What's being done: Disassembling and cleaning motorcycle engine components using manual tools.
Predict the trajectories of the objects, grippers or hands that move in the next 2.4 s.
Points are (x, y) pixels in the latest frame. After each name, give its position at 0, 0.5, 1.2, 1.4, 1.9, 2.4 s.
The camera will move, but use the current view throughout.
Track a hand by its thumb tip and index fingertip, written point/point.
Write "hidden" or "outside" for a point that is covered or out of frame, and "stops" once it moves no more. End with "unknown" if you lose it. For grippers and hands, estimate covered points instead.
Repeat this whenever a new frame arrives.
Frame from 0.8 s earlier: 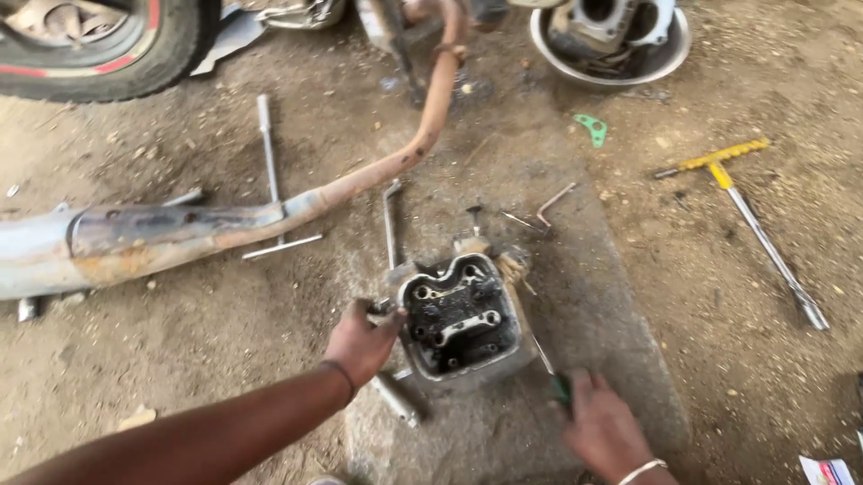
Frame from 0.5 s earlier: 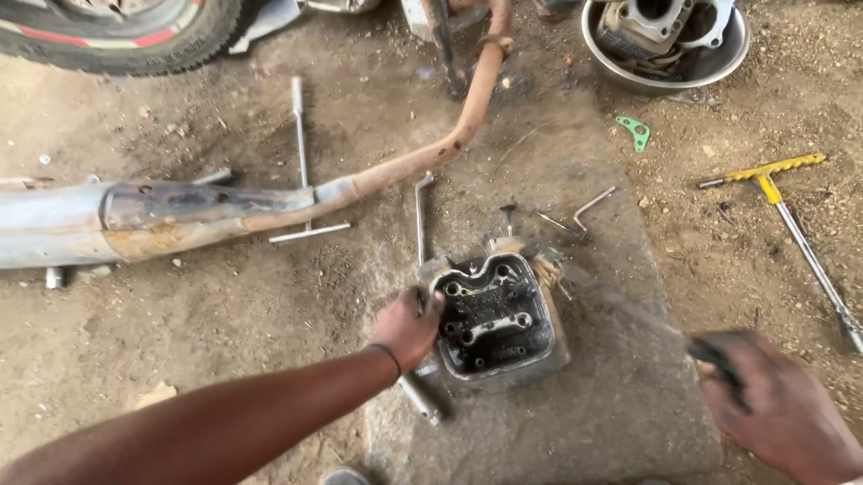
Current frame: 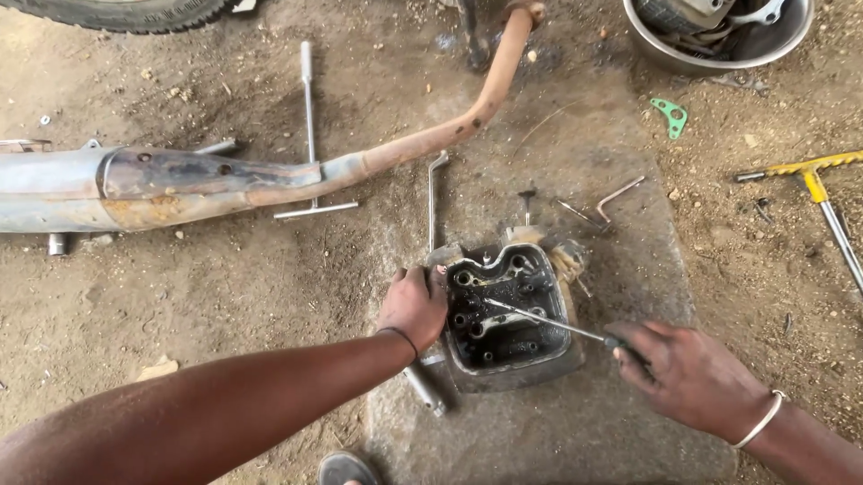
green-handled screwdriver: (583, 333) (597, 330) (778, 347) (741, 326) (590, 340) (593, 349)
right hand: (621, 358)/(612, 330) (639, 362)/(628, 324) (778, 371)/(772, 354) (778, 344)/(770, 330) (616, 354)/(612, 338) (617, 365)/(617, 349)

